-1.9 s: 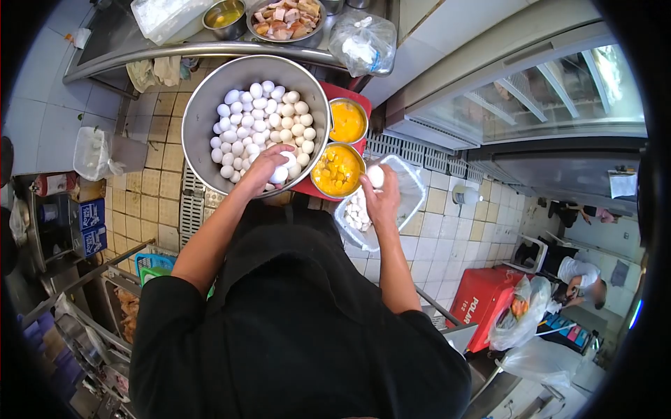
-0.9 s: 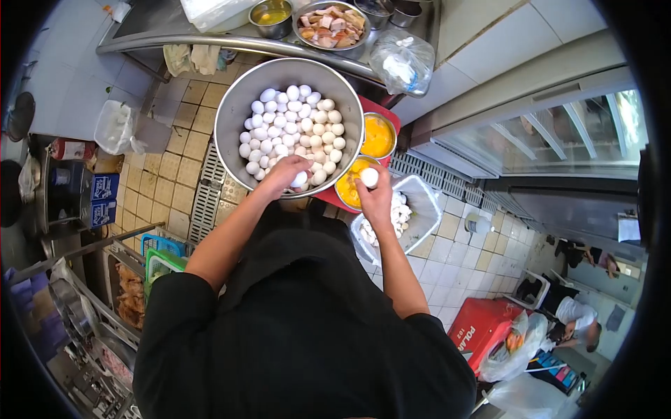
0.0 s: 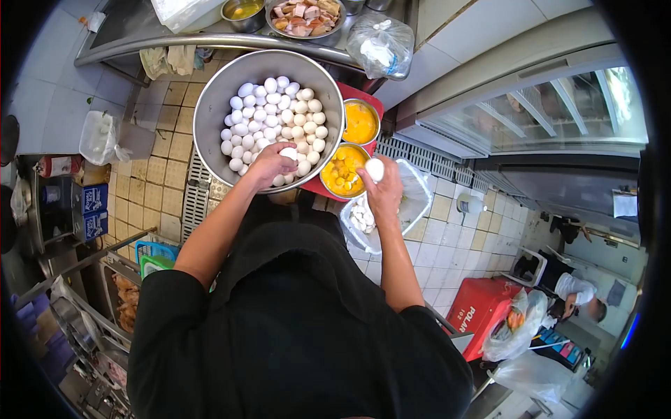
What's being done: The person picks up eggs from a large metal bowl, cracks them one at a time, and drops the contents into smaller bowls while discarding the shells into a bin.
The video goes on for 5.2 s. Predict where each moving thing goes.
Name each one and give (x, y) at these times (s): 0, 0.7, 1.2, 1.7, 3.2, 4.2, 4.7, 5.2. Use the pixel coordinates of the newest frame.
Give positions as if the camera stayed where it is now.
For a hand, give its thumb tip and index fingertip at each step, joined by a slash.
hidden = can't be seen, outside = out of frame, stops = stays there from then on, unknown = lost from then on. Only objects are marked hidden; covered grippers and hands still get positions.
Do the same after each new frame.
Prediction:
white egg: (288, 155) (335, 156) (364, 167) (367, 167) hidden hidden hidden hidden
white egg: hidden hidden hidden hidden (276, 89) (353, 155) (368, 164) hidden
white egg: hidden hidden hidden hidden hidden (279, 127) (306, 145) (328, 161)
white egg: hidden hidden hidden hidden hidden (273, 145) (295, 161) (311, 176)
white egg: hidden hidden hidden hidden hidden (265, 164) (285, 179) (293, 189)
left hand: (296, 158)/(296, 150) (314, 136)/(314, 148) (301, 169)/(295, 171) (299, 175)/(292, 176) (268, 107)/(268, 95) (267, 122)/(283, 128) (295, 136)/(310, 145) (322, 150)/(326, 162)
right hand: (357, 171)/(379, 158) (325, 164)/(337, 148) (352, 166)/(365, 160) (359, 166)/(372, 160) (274, 90)/(280, 86) (340, 158)/(352, 146) (358, 167)/(373, 154) (335, 172)/(345, 148)

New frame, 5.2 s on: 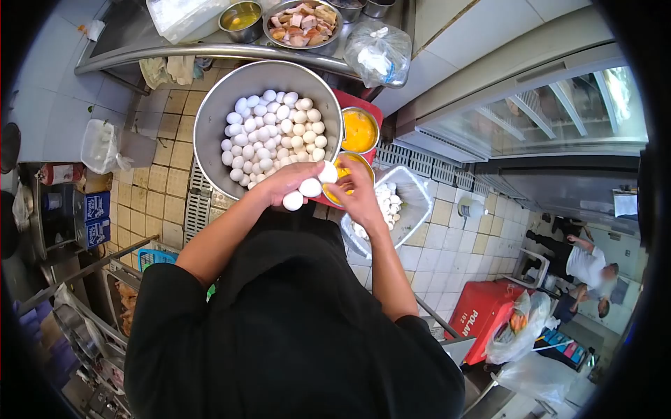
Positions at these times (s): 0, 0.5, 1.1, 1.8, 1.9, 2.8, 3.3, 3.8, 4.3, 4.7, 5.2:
white egg: (327, 173) (345, 163) (360, 175) hidden hidden hidden hidden hidden hidden hidden hidden
white egg: (301, 168) (295, 167) (303, 170) (328, 175) (332, 181) (358, 175) (373, 181) hidden hidden hidden hidden
white egg: (310, 188) (285, 175) (290, 178) (311, 185) (313, 188) (294, 170) (300, 167) (337, 179) (347, 171) (360, 174) hidden
white egg: (292, 200) (277, 193) (283, 198) (296, 200) (297, 200) (284, 184) (291, 182) (316, 186) (277, 184) (292, 175) (321, 167)
left hand: (321, 162)/(325, 173) (289, 157)/(301, 155) (294, 161)/(308, 164) (323, 164)/(327, 174) (328, 168)/(330, 178) (292, 159)/(300, 161) (304, 167)/(306, 163) (340, 166)/(334, 171) (287, 159)/(288, 169) (299, 176)/(299, 172) (323, 156)/(320, 166)
right hand: (334, 183)/(343, 159) (334, 171)/(342, 157) (349, 179)/(363, 167) (347, 194)/(356, 169) (329, 190)/(331, 163) (349, 178)/(362, 167) (363, 183)/(377, 171) (329, 189)/(339, 165) (335, 177)/(346, 161) (350, 179)/(364, 166) (369, 201)/(391, 180)

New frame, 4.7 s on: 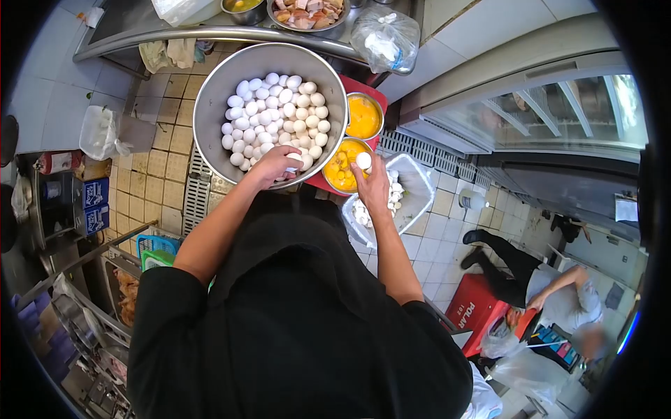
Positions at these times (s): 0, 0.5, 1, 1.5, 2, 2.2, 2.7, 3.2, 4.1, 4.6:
white egg: (294, 160) (325, 152) (344, 154) (347, 155) (379, 159) (388, 163) hidden hidden hidden hidden
white egg: hidden hidden hidden hidden hidden hidden hidden hidden (336, 153) (371, 164)
left hand: (301, 162)/(301, 157) (327, 141)/(324, 151) (317, 138)/(317, 150) (298, 159)/(295, 162) (302, 169)/(296, 168) (301, 175)/(294, 170) (246, 122)/(250, 108) (247, 125)/(255, 112) (242, 141)/(244, 127) (281, 134)/(292, 138)
right hand: (354, 166)/(369, 152) (372, 189)/(395, 168) (333, 165)/(338, 145) (334, 160)/(346, 146) (369, 161)/(384, 152) (376, 163)/(391, 156) (359, 149)/(367, 140) (257, 125)/(261, 110) (327, 158)/(341, 141) (361, 161)/(375, 156)

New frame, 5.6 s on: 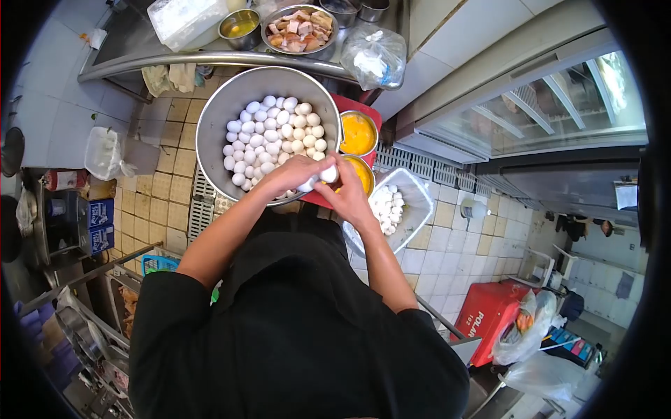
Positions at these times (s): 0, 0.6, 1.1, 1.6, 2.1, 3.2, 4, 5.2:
white egg: (329, 174) (356, 172) (359, 178) (379, 184) hidden hidden hidden hidden
white egg: hidden (287, 178) (296, 177) (290, 170) (334, 180) (357, 175) hidden hidden
white egg: (306, 184) (274, 188) (287, 188) (280, 183) (315, 184) (291, 187) (303, 172) (355, 174)
left hand: (330, 159)/(325, 178) (287, 177)/(292, 174) (297, 177)/(303, 173) (291, 164)/(289, 168) (337, 172)/(322, 181) (301, 171)/(301, 177) (309, 176)/(311, 166) (281, 187)/(275, 177)
right hand: (320, 183)/(334, 157) (343, 173)/(356, 162) (348, 177)/(362, 170) (364, 186)/(385, 170) (328, 194)/(337, 167) (347, 176)/(360, 167) (381, 207)/(397, 190) (345, 177)/(358, 169)

